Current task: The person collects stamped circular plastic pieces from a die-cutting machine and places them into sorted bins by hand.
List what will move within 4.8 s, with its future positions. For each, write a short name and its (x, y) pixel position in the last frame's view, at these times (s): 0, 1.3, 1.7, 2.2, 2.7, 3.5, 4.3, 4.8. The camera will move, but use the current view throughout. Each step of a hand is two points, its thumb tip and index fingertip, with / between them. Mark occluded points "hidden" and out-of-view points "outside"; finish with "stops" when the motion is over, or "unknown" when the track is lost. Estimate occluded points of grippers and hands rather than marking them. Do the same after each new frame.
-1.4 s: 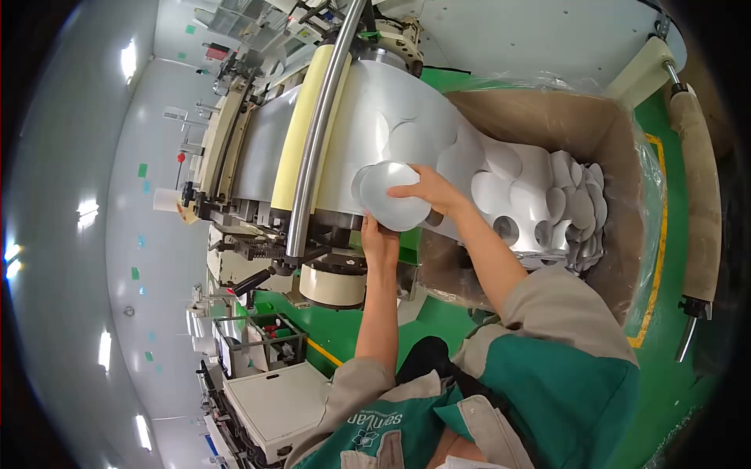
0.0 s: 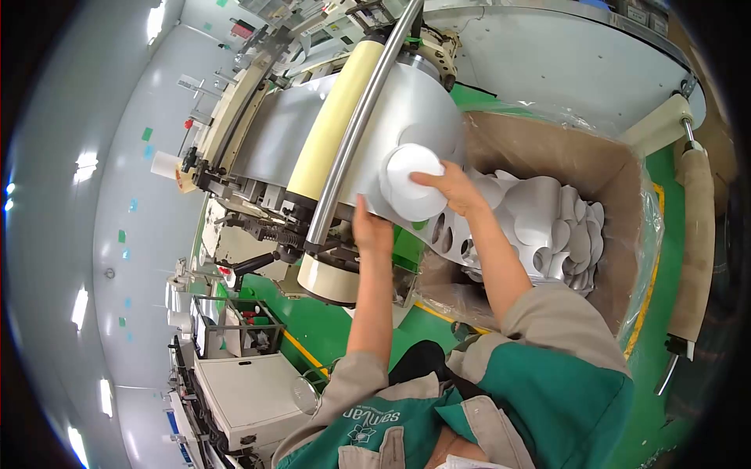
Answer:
stack of silver-white round discs: (414, 182) (464, 182) (430, 177) (473, 181) (493, 124) (586, 187) (556, 250) (489, 226)
silver die-cut plastic sheet: (411, 123) (411, 143) (421, 127) (423, 145) (419, 153) (441, 161) (427, 174) (406, 157)
left hand: (357, 196)/(371, 183) (351, 206)/(366, 193) (357, 195)/(368, 181) (362, 210)/(376, 189) (472, 164)/(470, 150) (484, 179)/(496, 175) (475, 242)/(477, 235) (456, 230)/(463, 227)
right hand: (418, 178)/(417, 168) (471, 174)/(461, 168) (431, 169)/(429, 160) (478, 169)/(467, 165) (499, 113)/(494, 109) (592, 203)/(597, 191) (563, 245)/(555, 237) (498, 221)/(494, 211)

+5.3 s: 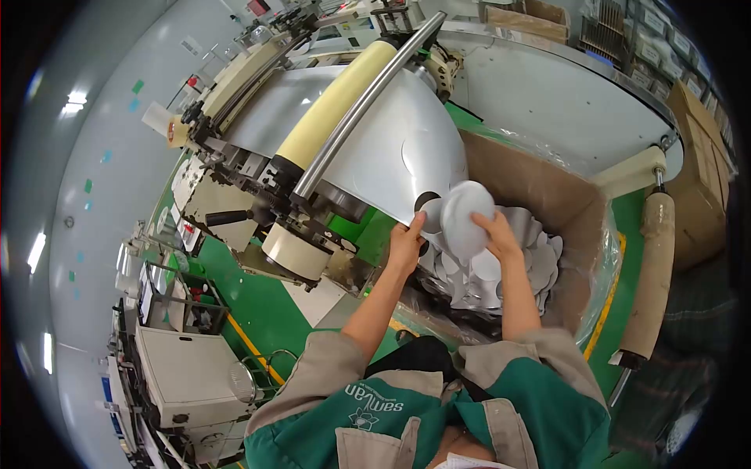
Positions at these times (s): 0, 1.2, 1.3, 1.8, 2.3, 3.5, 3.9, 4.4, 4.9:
stack of silver-white round discs: (466, 219) (406, 180) (401, 190) (409, 177) (436, 181) (448, 219) (499, 232) (503, 222) (468, 214)
silver die-cut plastic sheet: (401, 152) (403, 125) (400, 127) (399, 121) (423, 257) (392, 152) (402, 147) (414, 154) (414, 153)
left hand: (419, 214)/(423, 212) (371, 193)/(375, 191) (378, 201)/(383, 199) (362, 184)/(367, 181) (348, 171)/(353, 173) (393, 200)/(415, 194) (406, 201)/(406, 194) (375, 186)/(376, 180) (392, 205)/(396, 199)
right hand: (478, 217)/(476, 211) (416, 176)/(416, 170) (412, 181)/(411, 178) (423, 171)/(422, 165) (439, 169)/(430, 163) (461, 213)/(453, 208) (510, 229)/(506, 219) (506, 214)/(494, 206) (481, 207)/(471, 200)

